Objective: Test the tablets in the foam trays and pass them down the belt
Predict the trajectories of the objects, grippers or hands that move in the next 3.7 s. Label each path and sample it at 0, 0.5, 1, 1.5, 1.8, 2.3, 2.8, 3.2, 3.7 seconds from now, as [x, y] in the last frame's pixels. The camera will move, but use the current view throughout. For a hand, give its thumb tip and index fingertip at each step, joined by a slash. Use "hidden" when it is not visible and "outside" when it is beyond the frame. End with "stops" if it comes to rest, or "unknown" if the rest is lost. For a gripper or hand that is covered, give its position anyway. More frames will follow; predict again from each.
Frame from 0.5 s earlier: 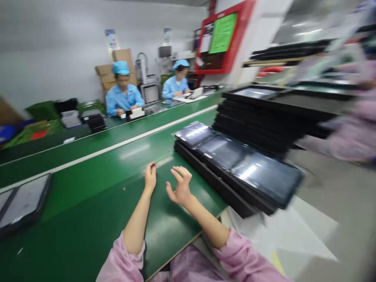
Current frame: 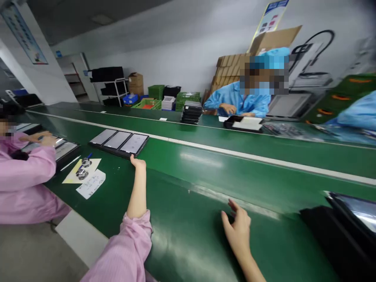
black foam tray with three white-screen tablets: [118, 142] [121, 141] [123, 142] [133, 157] [158, 175] [180, 220] [188, 235] [191, 245] [191, 245]
left hand: [137, 149]/[137, 150] [139, 150]/[141, 148] [136, 154]/[141, 149] [154, 170]/[157, 167] [176, 208]/[184, 205] [138, 255]/[145, 255] [107, 202]/[112, 201] [133, 238]/[132, 219] [175, 273]/[172, 240]
right hand: [222, 211]/[227, 201] [222, 211]/[225, 202] [218, 208]/[217, 202] [208, 213]/[207, 206] unknown

